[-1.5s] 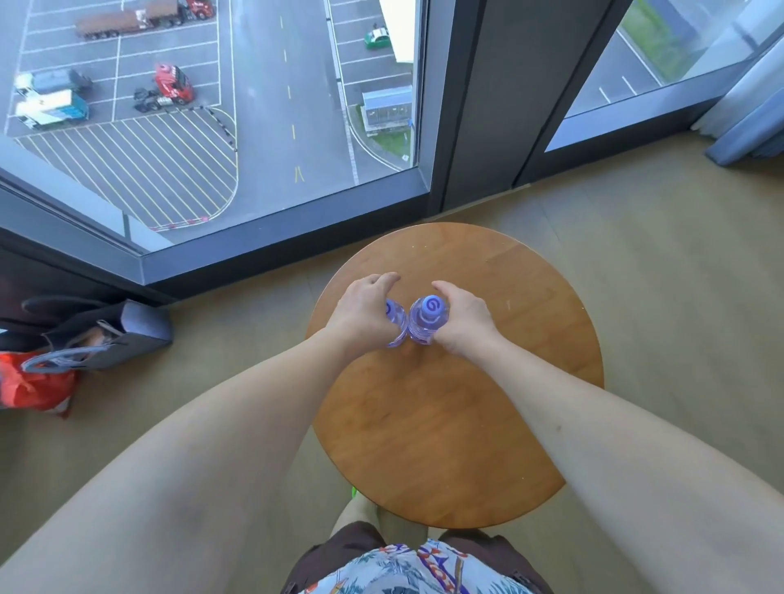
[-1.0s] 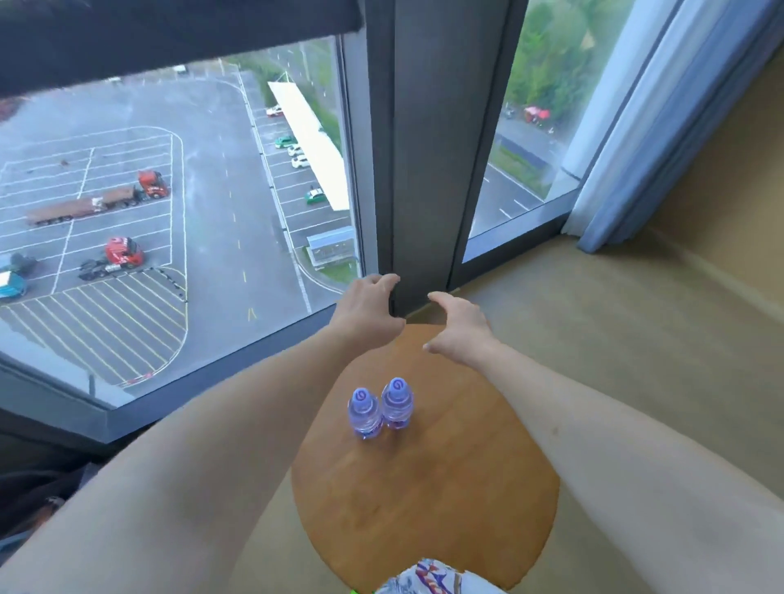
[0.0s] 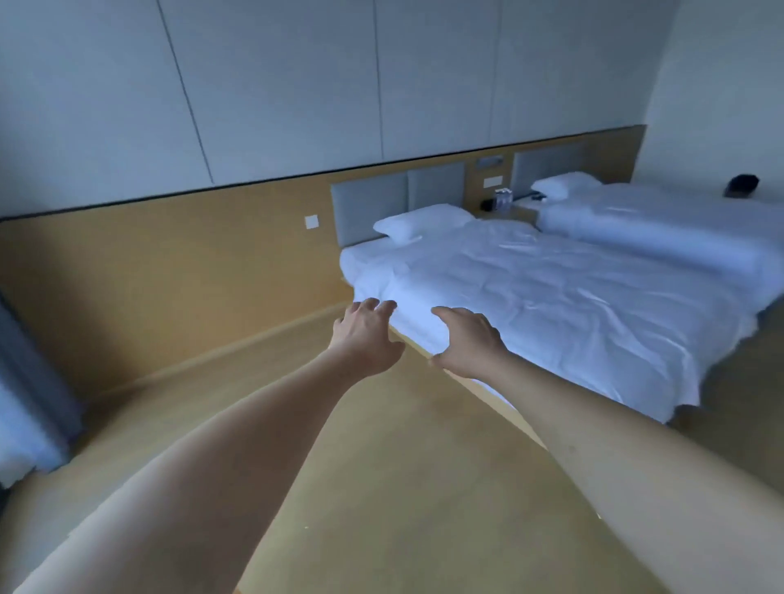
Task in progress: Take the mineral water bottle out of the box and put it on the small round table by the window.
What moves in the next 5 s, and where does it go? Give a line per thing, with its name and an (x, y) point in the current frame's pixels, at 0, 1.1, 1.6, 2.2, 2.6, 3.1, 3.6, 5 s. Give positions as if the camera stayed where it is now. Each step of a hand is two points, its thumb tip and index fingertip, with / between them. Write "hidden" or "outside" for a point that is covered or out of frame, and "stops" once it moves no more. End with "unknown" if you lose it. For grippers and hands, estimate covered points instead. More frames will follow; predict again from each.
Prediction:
left hand: (401, 342)/(390, 303) outside outside outside outside outside outside outside
right hand: (429, 361)/(434, 307) outside outside outside outside outside outside outside

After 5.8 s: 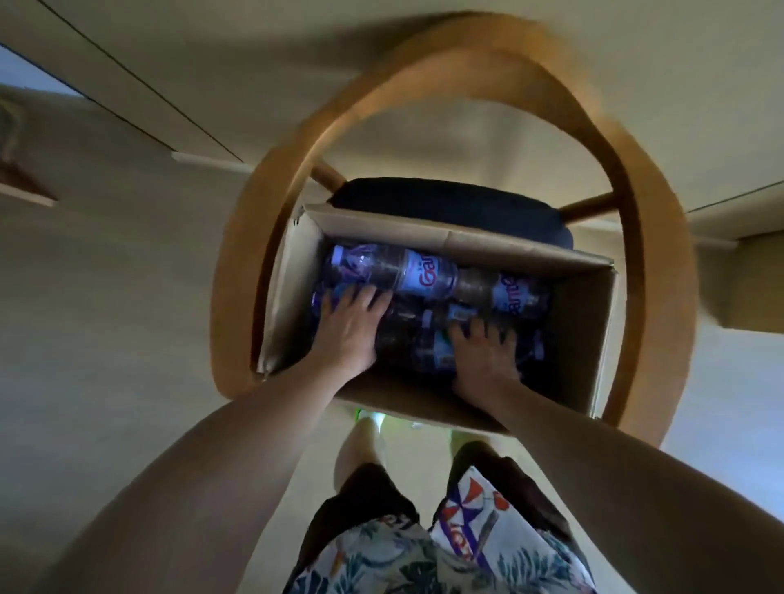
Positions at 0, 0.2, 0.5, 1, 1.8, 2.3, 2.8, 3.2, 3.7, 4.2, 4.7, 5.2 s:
clear water bottle with blue cap: (365, 306) (365, 306) (366, 309) (377, 308) (616, 66) hidden hidden hidden hidden hidden hidden hidden
clear water bottle with blue cap: (472, 350) (472, 350) (466, 354) (464, 347) (749, 223) hidden hidden hidden hidden hidden hidden hidden
left hand: (370, 348)/(385, 288) (362, 347)/(384, 291) (362, 330)/(386, 296) (375, 333)/(378, 286) (722, 99)/outside unknown
right hand: (460, 380)/(455, 327) (454, 370)/(450, 325) (451, 372)/(449, 326) (442, 379)/(467, 328) (697, 146)/outside unknown

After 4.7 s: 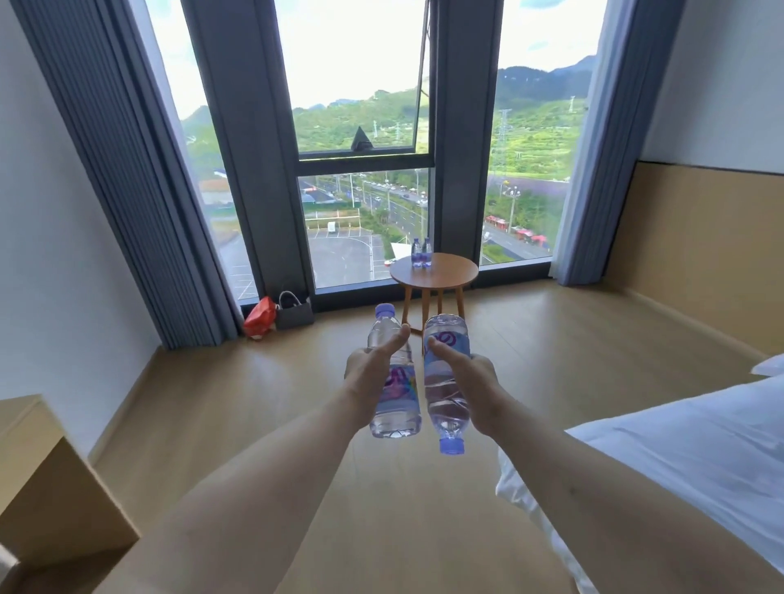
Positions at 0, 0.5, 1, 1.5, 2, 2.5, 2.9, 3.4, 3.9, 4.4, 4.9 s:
clear water bottle with blue cap: (392, 374) (358, 282) (374, 256) (398, 235) (411, 228) (420, 233) (425, 232) (423, 239) (421, 248) (424, 251) (440, 250)
clear water bottle with blue cap: (447, 382) (396, 290) (402, 262) (418, 238) (425, 232) (436, 238) (444, 235) (441, 239) stops
left hand: (412, 328)/(395, 353) (370, 250)/(366, 274) (383, 231)/(382, 251) (406, 218)/(402, 232) (421, 219)/(415, 222) (429, 227)/(421, 228) (432, 231)/(423, 229) (427, 240)/(421, 237) (424, 248)/(420, 247) (429, 251)/(424, 251) (444, 251)/(440, 250)
right hand: (426, 337)/(433, 357) (389, 265)/(394, 286) (399, 243)/(402, 259) (411, 228)/(414, 243) (417, 233)/(423, 239) (429, 238)/(437, 245) (439, 238)/(447, 241) (440, 242)/(444, 241) (437, 245)/(439, 245) (435, 245)/(436, 244) (448, 248)/(446, 246)

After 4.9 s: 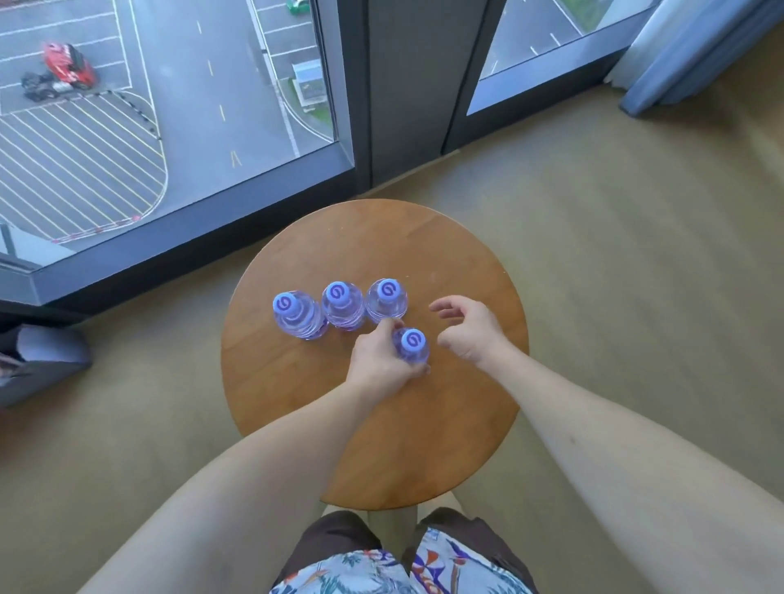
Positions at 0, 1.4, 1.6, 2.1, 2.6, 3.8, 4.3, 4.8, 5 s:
clear water bottle with blue cap: (410, 348) (431, 303) (429, 309) (429, 309) hidden hidden hidden hidden hidden
left hand: (431, 370)/(406, 331) (406, 359)/(390, 325) (424, 365)/(413, 324) (681, 567)/(712, 493) unknown
right hand: (445, 342)/(430, 312) (435, 303)/(433, 265) (455, 327)/(466, 283) outside unknown

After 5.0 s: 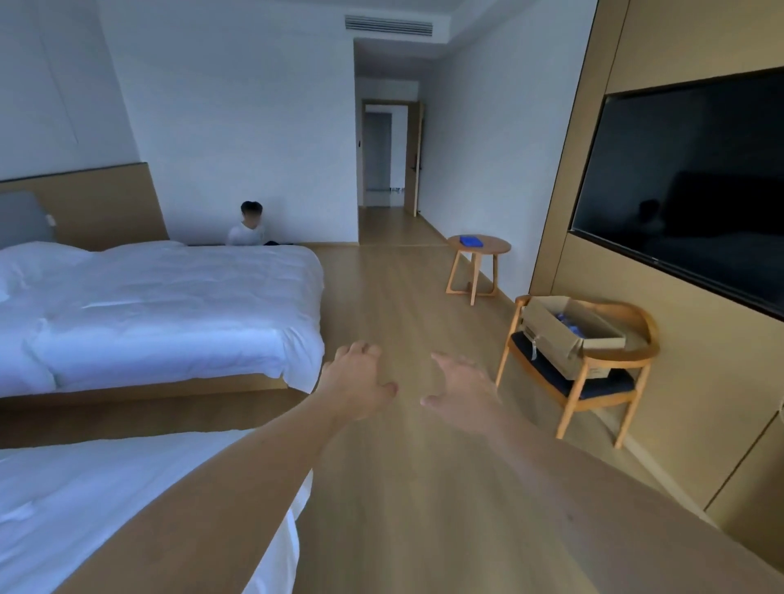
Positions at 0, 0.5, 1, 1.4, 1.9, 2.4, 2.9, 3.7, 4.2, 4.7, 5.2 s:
clear water bottle with blue cap: hidden hidden hidden hidden hidden hidden (540, 334) (540, 334) (539, 337) (542, 331) (556, 315)
left hand: (396, 383)/(376, 357) (390, 311)/(380, 291) (423, 270)/(416, 257) (447, 261)/(445, 254) (495, 264)/(498, 259) (540, 279)/(546, 274) (554, 301)/(556, 303) (542, 332)/(549, 337) (539, 337)/(548, 343) (539, 331)/(552, 338) (553, 314)/(562, 320)
right hand: (421, 396)/(435, 348) (403, 316)/(413, 290) (430, 275)/(440, 261) (455, 267)/(464, 258) (497, 269)/(512, 265) (543, 287)/(560, 287) (558, 304)/(570, 311) (557, 344)/(575, 347) (556, 350)/(572, 352) (560, 345)/(578, 345) (565, 333)/(582, 334)

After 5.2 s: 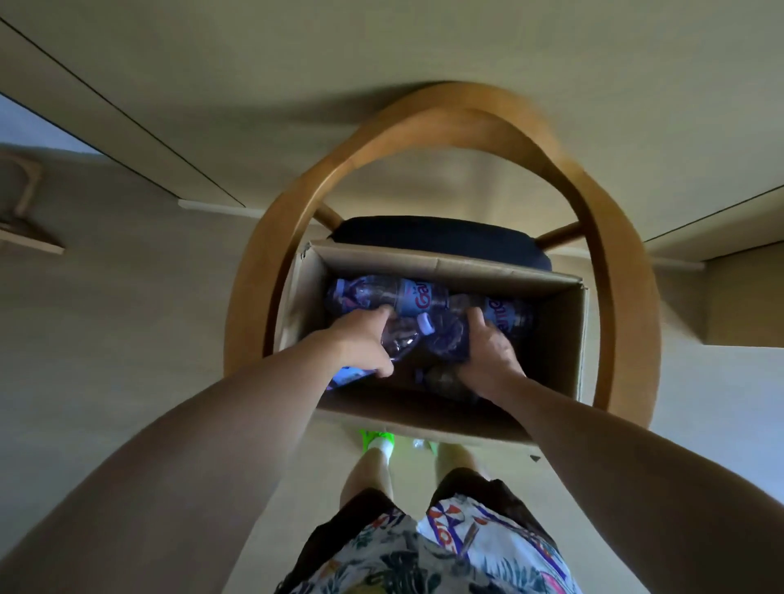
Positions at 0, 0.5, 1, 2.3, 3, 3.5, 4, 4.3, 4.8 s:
clear water bottle with blue cap: (380, 350) (405, 253) outside hidden hidden hidden hidden hidden hidden
clear water bottle with blue cap: (463, 336) (529, 254) outside hidden hidden hidden hidden hidden hidden
left hand: (385, 375)/(389, 329) (445, 279)/(429, 214) outside unknown
right hand: (450, 369)/(464, 319) (498, 264)/(563, 227) outside unknown

